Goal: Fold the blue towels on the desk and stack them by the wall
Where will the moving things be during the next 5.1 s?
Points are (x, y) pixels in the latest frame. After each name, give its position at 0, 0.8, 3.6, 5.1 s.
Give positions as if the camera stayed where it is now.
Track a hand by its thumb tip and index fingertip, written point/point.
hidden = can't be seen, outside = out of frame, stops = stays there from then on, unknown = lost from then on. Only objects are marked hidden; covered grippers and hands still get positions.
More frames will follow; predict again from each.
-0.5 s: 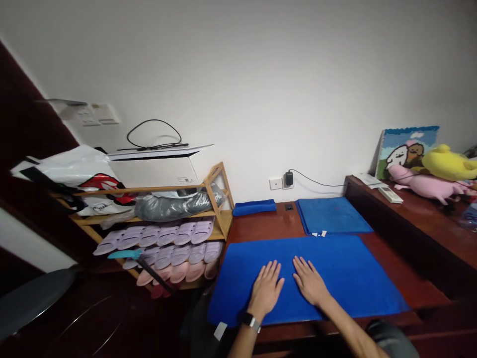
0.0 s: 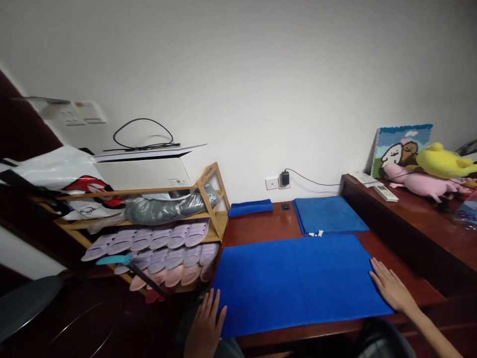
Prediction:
blue towel with white tag: (297, 279) (297, 279) (285, 282) (242, 278)
left hand: (219, 312)/(219, 291) (238, 257)/(235, 246) (303, 293)/(306, 296) (171, 293)/(177, 289)
right hand: (372, 276)/(366, 262) (318, 251)/(317, 240) unknown

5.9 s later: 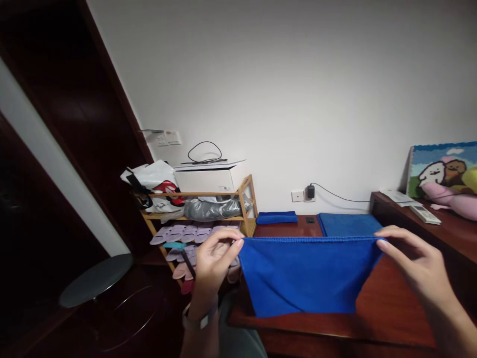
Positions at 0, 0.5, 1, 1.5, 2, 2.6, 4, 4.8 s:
blue towel with white tag: (307, 274) (303, 277) (298, 285) (297, 279) (300, 283) (302, 285) (299, 280) (299, 280)
left hand: (241, 239)/(237, 240) (264, 227)/(264, 226) (295, 259)/(295, 250) (281, 268)/(274, 259) (287, 258)/(284, 247) (289, 260)/(287, 249) (275, 255)/(270, 245) (286, 252)/(284, 242)
right hand: (376, 241)/(376, 239) (330, 225)/(329, 226) (305, 263)/(308, 253) (298, 255)/(295, 246) (316, 270)/(321, 259) (319, 259)/(322, 249) stops

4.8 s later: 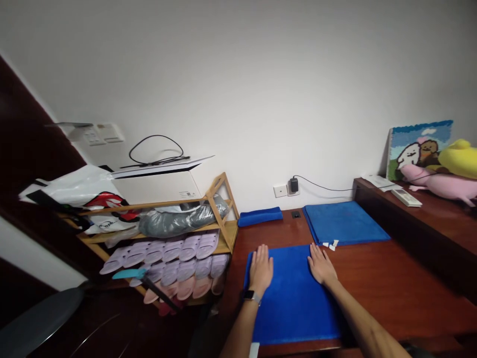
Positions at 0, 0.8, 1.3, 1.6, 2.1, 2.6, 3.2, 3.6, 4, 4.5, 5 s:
left hand: (272, 259)/(269, 247) (258, 261)/(254, 251) (266, 260)/(263, 249) (315, 264)/(311, 251) (256, 269)/(251, 257) (261, 269)/(257, 255) (277, 282)/(270, 267) (256, 288)/(250, 275) (293, 291)/(290, 272) (269, 307)/(263, 287) (254, 315)/(248, 295)
right hand: (309, 256)/(311, 245) (310, 258)/(312, 246) (310, 259)/(312, 248) (313, 263)/(311, 250) (311, 259)/(312, 248) (315, 274)/(317, 260) (315, 275)/(317, 261) (317, 283)/(319, 267) (319, 293)/(320, 274) (319, 292)/(320, 274) (323, 307)/(323, 286)

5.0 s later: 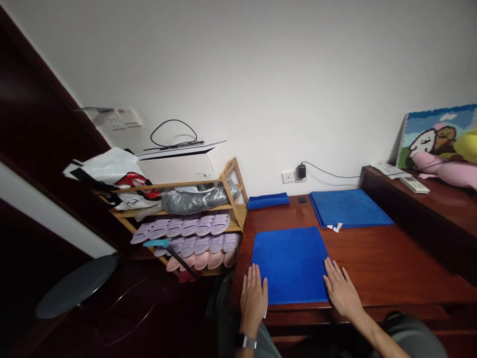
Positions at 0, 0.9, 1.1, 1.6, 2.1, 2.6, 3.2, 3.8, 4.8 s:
left hand: (262, 280)/(257, 265) (268, 284)/(259, 266) (268, 284)/(259, 267) (275, 275)/(265, 259) (297, 257)/(291, 244) (269, 255)/(263, 244) (296, 250)/(294, 237) (261, 247)/(257, 238) (311, 242)/(307, 229)
right hand: (324, 277)/(325, 261) (324, 279)/(325, 263) (323, 274)/(325, 259) (318, 260)/(319, 247) (318, 260)/(320, 247) (314, 250)/(317, 240) (314, 247)/(316, 237) (314, 248)/(317, 238) (312, 241)/(312, 230)

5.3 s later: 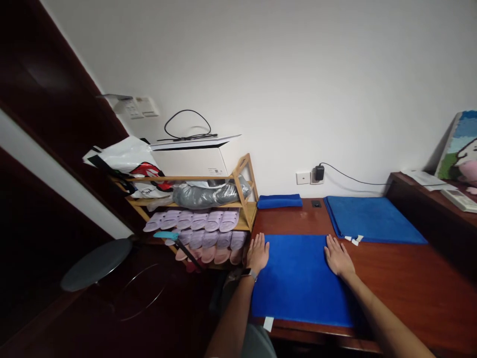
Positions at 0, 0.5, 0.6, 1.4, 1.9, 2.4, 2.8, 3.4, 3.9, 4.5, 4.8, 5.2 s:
blue towel with white tag: (300, 275) (300, 275) (300, 275) (300, 275) (300, 275) (300, 275) (300, 275) (300, 275) (300, 275) (300, 275) (305, 292) (357, 320)
left hand: (269, 242)/(265, 232) (266, 242)/(264, 231) (270, 242)/(267, 231) (264, 262)/(260, 249) (270, 261)/(265, 247) (311, 275)/(305, 257) (267, 273)/(263, 258) (337, 289)/(333, 267) (260, 286)/(260, 270) (251, 326)/(262, 310) (251, 319)/(258, 311) (281, 261)/(281, 258)
right hand: (325, 247)/(327, 237) (326, 254)/(327, 242) (326, 254)/(328, 242) (327, 254)/(329, 243) (331, 272)/(333, 257) (331, 272)/(332, 257) (332, 275)/(334, 260) (336, 290)/(333, 271) (334, 288)/(335, 270) (359, 340)/(347, 318) (384, 351)/(364, 330) outside/(474, 303)

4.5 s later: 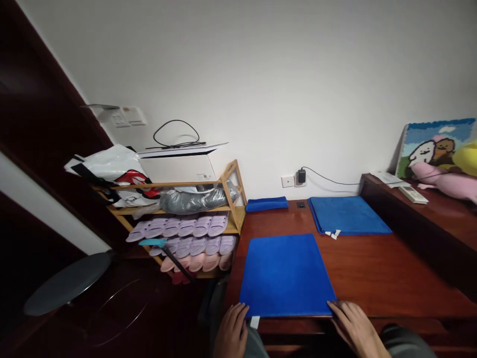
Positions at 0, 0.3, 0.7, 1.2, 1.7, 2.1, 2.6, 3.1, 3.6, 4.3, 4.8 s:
blue towel with white tag: (286, 272) (290, 284) (326, 295) (348, 205) (344, 206) (344, 211) (347, 215) stops
blue towel: (267, 205) (267, 205) (267, 205) (267, 205) (267, 205) (267, 205) (267, 205) (267, 205) (271, 216) (281, 260) (283, 271)
left hand: (240, 323)/(250, 307) (239, 312)/(245, 305) (263, 252)/(263, 250) (311, 181)/(310, 180) (319, 215)/(323, 216) (322, 224)/(326, 224) (309, 236)/(313, 228) (274, 238)/(279, 234) (271, 231)/(274, 230) (288, 298)/(292, 288) (275, 287)/(275, 286)
right hand: (336, 322)/(326, 303) (355, 326)/(339, 311) (423, 289)/(407, 269) (396, 176)/(393, 179) (386, 216)/(379, 214) (385, 226)/(381, 225) (380, 231)/(376, 225) (294, 218)/(290, 212) (283, 233)/(284, 228) (291, 285)/(290, 273) (291, 298)/(290, 282)

